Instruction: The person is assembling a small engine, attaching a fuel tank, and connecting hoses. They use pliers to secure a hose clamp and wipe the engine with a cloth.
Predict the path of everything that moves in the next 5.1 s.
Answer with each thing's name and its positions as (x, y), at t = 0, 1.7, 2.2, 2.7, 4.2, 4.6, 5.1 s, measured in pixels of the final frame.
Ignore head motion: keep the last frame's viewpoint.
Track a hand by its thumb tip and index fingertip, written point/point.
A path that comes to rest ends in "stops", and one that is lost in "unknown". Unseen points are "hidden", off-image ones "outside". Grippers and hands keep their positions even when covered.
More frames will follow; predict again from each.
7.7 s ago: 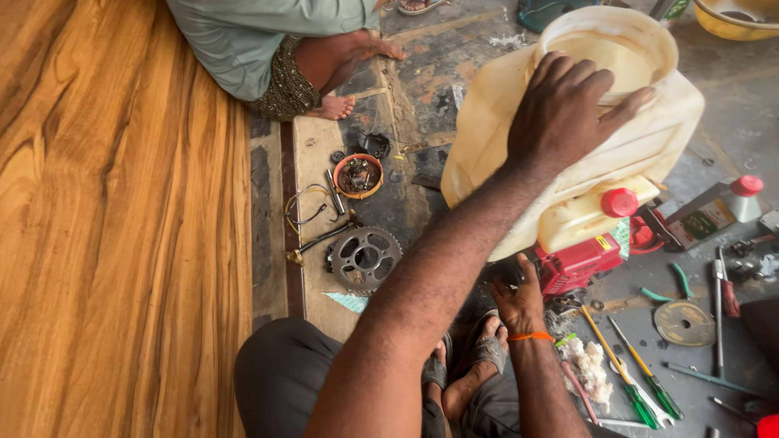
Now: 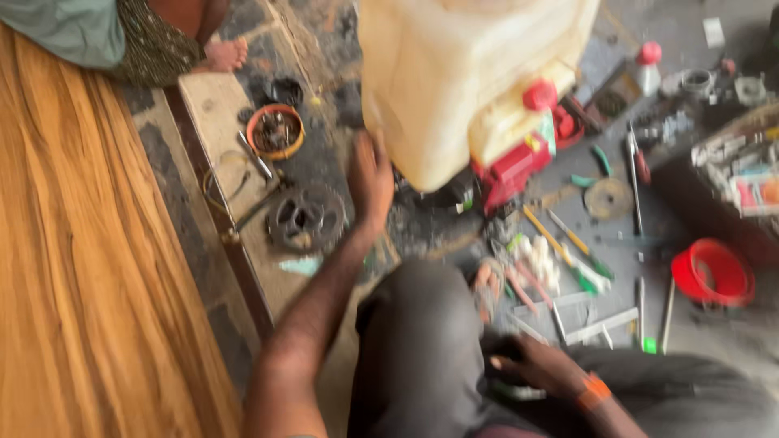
pink-handled pliers: (519, 277) (519, 277) (519, 277) (519, 277) (556, 285) (511, 230) (521, 216)
left hand: (387, 145)/(380, 142) (376, 178)/(376, 183) (375, 175)/(378, 177) (371, 174)/(370, 174) (395, 297)/(407, 304) (315, 270)/(348, 270) (385, 147)/(380, 108)

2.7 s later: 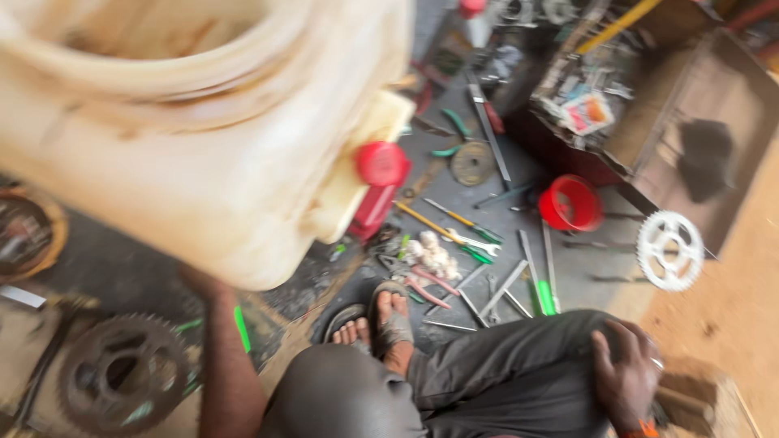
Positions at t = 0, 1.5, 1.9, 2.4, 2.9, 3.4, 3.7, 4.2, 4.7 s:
black plastic engine cover: hidden hidden hidden hidden (73, 385) (75, 352) outside outside outside
white cleaning rag: (431, 257) (431, 257) (431, 257) (431, 257) (431, 257) (431, 257) (478, 239) (517, 250) (442, 282)
pink-handled pliers: (417, 280) (464, 281) (402, 266) (405, 265) (445, 287) (464, 301) stops
left hand: (206, 244)/(205, 241) (306, 409)/(325, 396) outside outside (66, 431)/(79, 428) (70, 367)/(78, 369) outside outside (285, 356)/(298, 336)
right hand: (597, 338)/(611, 328) (453, 269)/(477, 240) (403, 254)/(405, 235) (419, 231)/(413, 231) (455, 303)/(446, 286) (481, 273)/(494, 256) (494, 264)/(481, 244) (509, 241)/(496, 242) (447, 273)/(425, 270)

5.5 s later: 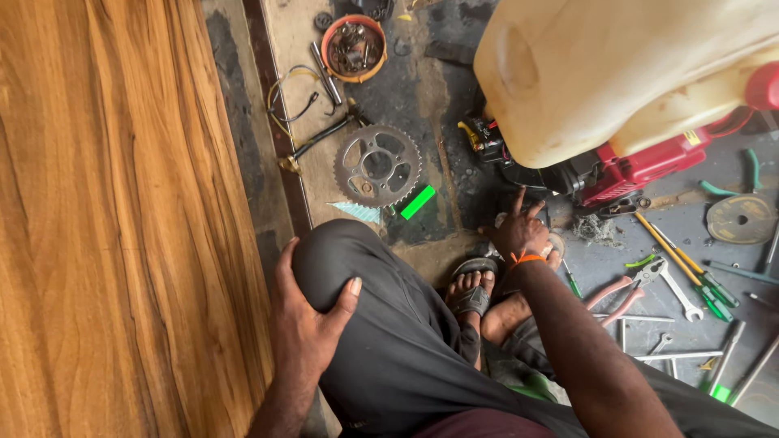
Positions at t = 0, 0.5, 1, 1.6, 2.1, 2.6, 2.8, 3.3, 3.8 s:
black plastic engine cover: (517, 214) (542, 213) (709, 356) outside (765, 296) (771, 251) (739, 245) (736, 234) outside
white cleaning rag: (526, 243) (510, 246) (701, 345) outside (661, 253) (614, 288) (620, 278) (635, 284) (566, 288)
left hand: (356, 286)/(290, 244) (354, 274)/(289, 240) (564, 191)/(576, 232) (599, 195)/(631, 231) (607, 216)/(604, 207) (593, 205)/(589, 194) (585, 208)/(575, 203) (582, 203)/(585, 197) (627, 227)/(608, 176)
right hand: (479, 230)/(518, 187) (499, 229)/(531, 191) (629, 305)/(581, 227) outside (602, 245)/(617, 225) (567, 292)/(565, 265) (573, 272)/(578, 241) (582, 260)/(596, 239) (552, 258)/(544, 240)

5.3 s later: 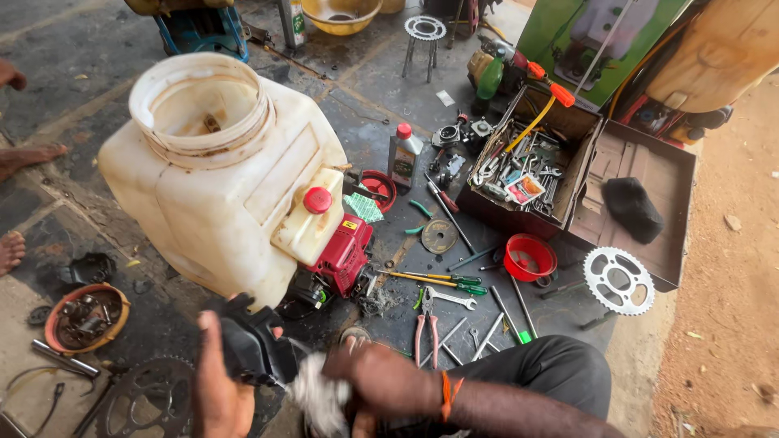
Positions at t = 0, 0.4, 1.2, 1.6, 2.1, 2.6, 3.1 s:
black plastic engine cover: (256, 346) (280, 341) (291, 322) (308, 302) (307, 303) (308, 299) (307, 326)
white cleaning rag: (319, 395) (314, 388) (384, 276) (299, 352) (296, 328) (308, 322) (388, 322)
left hand: (217, 318)/(251, 302) (250, 315)/(279, 302) (241, 307)/(286, 275) (265, 303)/(301, 278) (277, 305)/(298, 285) (289, 298)/(319, 288) (265, 298)/(303, 279)
right hand: (351, 401)/(322, 374) (355, 420)/(318, 397) (406, 275)/(378, 260) (316, 369)/(300, 348) (309, 347)/(298, 326) (338, 350)/(316, 323) (394, 321)/(383, 322)

